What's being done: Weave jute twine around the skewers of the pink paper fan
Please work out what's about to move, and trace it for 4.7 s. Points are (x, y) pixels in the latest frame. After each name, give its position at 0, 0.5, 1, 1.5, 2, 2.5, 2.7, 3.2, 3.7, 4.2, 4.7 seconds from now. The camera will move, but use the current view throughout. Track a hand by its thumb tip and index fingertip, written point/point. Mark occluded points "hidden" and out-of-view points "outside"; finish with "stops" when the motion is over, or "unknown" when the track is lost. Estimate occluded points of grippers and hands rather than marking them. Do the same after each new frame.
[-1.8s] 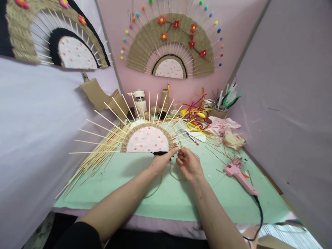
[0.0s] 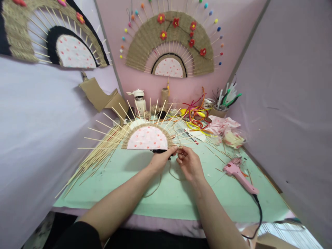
pink paper fan with skewers: hidden (148, 137) (148, 137) (145, 135) (147, 136) (145, 135) (145, 134) (147, 135) (144, 134) (147, 135) (139, 130)
right hand: (182, 147)/(181, 149) (182, 147)/(182, 149) (181, 146)/(183, 150) (179, 146)/(179, 147) (180, 147)/(182, 150) (179, 147)/(179, 148) (178, 147)/(178, 147) (180, 148)/(183, 152) (181, 146)/(179, 147) (180, 147)/(184, 153) (175, 149)/(175, 146)

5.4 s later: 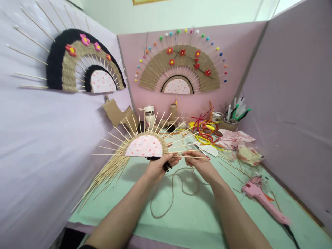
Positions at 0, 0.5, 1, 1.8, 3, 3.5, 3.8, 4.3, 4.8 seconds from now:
pink paper fan with skewers: (145, 145) (147, 149) (146, 148) (147, 147) (147, 150) (148, 151) stops
jute twine: (174, 175) (178, 175) (180, 176) (184, 175) (179, 178) stops
pink hot glue gun: (261, 197) (261, 197) (261, 197) (262, 193) (211, 180) (204, 180) stops
left hand: (173, 154)/(174, 153) (174, 158)/(176, 156) (175, 159)/(176, 158) (174, 156)/(175, 156) (178, 160)/(178, 162) (179, 163)/(179, 166) stops
right hand: (184, 154)/(183, 154) (195, 150)/(195, 151) (207, 155)/(207, 156) (253, 192)/(259, 192) (209, 187)/(203, 186) (201, 188)/(196, 186) stops

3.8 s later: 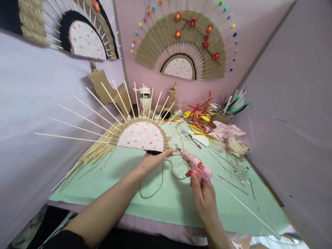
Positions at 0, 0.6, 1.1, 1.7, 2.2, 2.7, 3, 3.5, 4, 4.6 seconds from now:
pink paper fan with skewers: (142, 136) (142, 135) (142, 136) (142, 135) (142, 136) (141, 133) (144, 132) (149, 135) (146, 133) (153, 136)
jute twine: (171, 163) (171, 164) (171, 164) (171, 163) (171, 163) (173, 163) (174, 164) (174, 168) (181, 166) (179, 170)
pink hot glue gun: (198, 167) (197, 167) (197, 167) (197, 166) (197, 167) (252, 170) (243, 177) (244, 182) stops
left hand: (173, 149)/(172, 152) (173, 149)/(172, 152) (173, 149)/(172, 151) (173, 149)/(173, 151) (173, 149)/(172, 154) (172, 146)/(173, 147) (173, 148)/(173, 142) (174, 155)/(179, 145) (172, 150)/(174, 141) (173, 156)/(178, 149)
right hand: (193, 174)/(186, 171) (192, 173)/(186, 172) (192, 173)/(186, 173) (192, 173)/(185, 173) (191, 174)/(186, 174) (244, 171)/(238, 170) (240, 179)/(246, 178) (184, 161)/(180, 149) (220, 166)/(217, 167) (190, 162)/(187, 155)

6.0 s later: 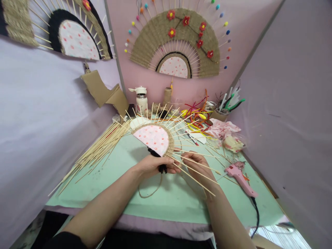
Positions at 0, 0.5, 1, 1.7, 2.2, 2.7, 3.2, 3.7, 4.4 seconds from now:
pink paper fan with skewers: (153, 138) (153, 138) (152, 138) (147, 137) (147, 139) (146, 140) (156, 140) stops
jute twine: (176, 172) (177, 172) (177, 170) (174, 169) (168, 173) (167, 178) (169, 180) (168, 174) (167, 173)
left hand: (175, 161)/(178, 163) (175, 161)/(177, 164) (172, 156)/(176, 148) (174, 153)/(176, 144) (174, 154)/(175, 142) (174, 155)/(173, 149) (170, 147)/(168, 139) (168, 145)/(161, 138) (169, 146)/(162, 138)
right hand: (183, 159)/(184, 161) (183, 156)/(185, 159) (197, 151)/(197, 148) (180, 169)/(179, 150) (179, 158)/(183, 149) (178, 156)/(173, 157) (179, 153)/(178, 154) (188, 152)/(189, 153) (189, 153)/(190, 153)

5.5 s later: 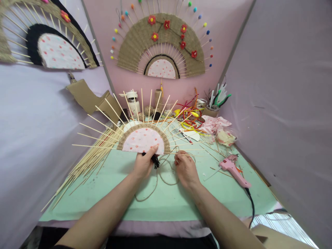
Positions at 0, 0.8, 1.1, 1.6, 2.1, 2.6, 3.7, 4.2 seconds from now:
pink paper fan with skewers: (143, 140) (145, 140) (145, 140) (145, 140) (140, 137) (141, 136) (135, 133) (138, 142)
jute twine: (160, 174) (161, 175) (161, 174) (161, 174) (161, 168) (160, 169) (152, 172) (142, 185)
pink hot glue gun: (233, 169) (233, 169) (233, 169) (233, 169) (233, 169) (230, 166) (190, 161) (162, 176)
left hand: (158, 145)/(152, 139) (160, 146)/(153, 140) (160, 146)/(153, 141) (159, 145)/(152, 140) (151, 141)/(147, 138) (151, 141)/(147, 137) (135, 133)/(139, 134) (139, 139)/(142, 135)
right hand: (178, 154)/(180, 154) (179, 152)/(182, 153) (179, 152)/(181, 152) (179, 152)/(181, 154) (189, 160)/(189, 158) (227, 167)/(232, 171) (189, 165)/(176, 163) (159, 181)/(153, 182)

